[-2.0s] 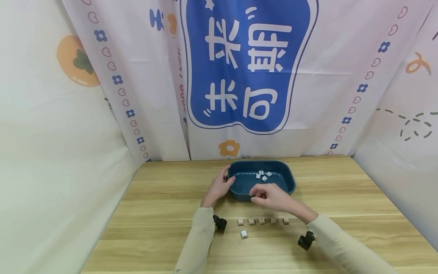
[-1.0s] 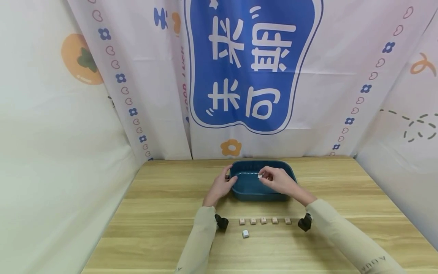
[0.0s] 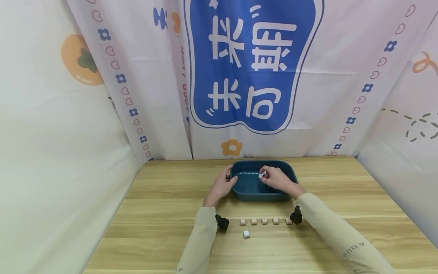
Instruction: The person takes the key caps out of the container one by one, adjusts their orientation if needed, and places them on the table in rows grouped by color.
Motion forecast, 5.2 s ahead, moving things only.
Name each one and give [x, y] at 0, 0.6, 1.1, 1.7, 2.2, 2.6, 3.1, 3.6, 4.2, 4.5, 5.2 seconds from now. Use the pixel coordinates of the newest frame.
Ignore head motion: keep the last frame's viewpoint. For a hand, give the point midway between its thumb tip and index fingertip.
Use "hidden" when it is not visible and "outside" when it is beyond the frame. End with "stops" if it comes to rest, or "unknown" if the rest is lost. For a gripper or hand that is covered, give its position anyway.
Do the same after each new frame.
white key cap: [267, 178] [267, 178] [266, 178] [267, 178] [266, 175] [265, 175] [265, 179] [264, 190] [262, 201] [262, 209] [256, 227]
right hand: [254, 176] [258, 177] [259, 178] [259, 178] [258, 175] [256, 176] [256, 181] [255, 192] [254, 204] [254, 211] [248, 229]

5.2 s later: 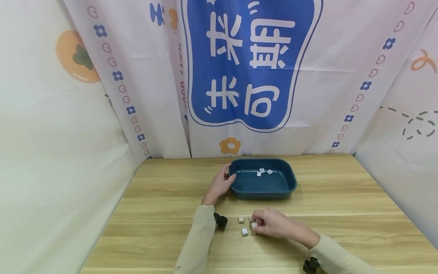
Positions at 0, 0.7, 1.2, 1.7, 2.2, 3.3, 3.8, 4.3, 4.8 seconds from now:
right hand: [246, 227] [246, 231] [245, 232] [248, 224] [251, 205] [256, 179] [255, 175] stops

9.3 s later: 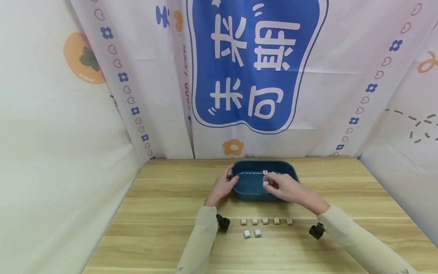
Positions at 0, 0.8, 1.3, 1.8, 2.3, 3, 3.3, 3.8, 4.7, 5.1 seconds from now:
white key cap: [266, 183] [267, 199] [267, 211] [266, 219] [267, 226] [267, 230] [267, 231] stops
right hand: [257, 185] [259, 201] [259, 212] [258, 221] [259, 227] [258, 232] [259, 233] [259, 233] [263, 213] [263, 202]

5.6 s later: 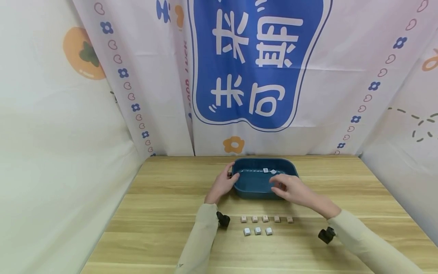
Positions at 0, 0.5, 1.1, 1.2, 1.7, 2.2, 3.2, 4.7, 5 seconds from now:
right hand: [264, 186] [265, 178] [264, 176] [264, 176] [263, 174] [263, 173] [265, 172] [267, 171] [269, 172]

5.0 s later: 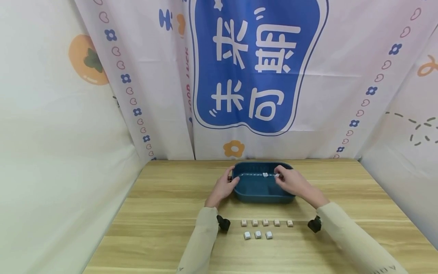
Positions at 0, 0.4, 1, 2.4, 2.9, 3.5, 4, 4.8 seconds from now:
white key cap: [277, 176] [280, 179] [286, 183] [282, 210] [280, 222] [279, 232] stops
right hand: [269, 176] [272, 179] [278, 184] [276, 211] [273, 223] [272, 233] [274, 233] [274, 220]

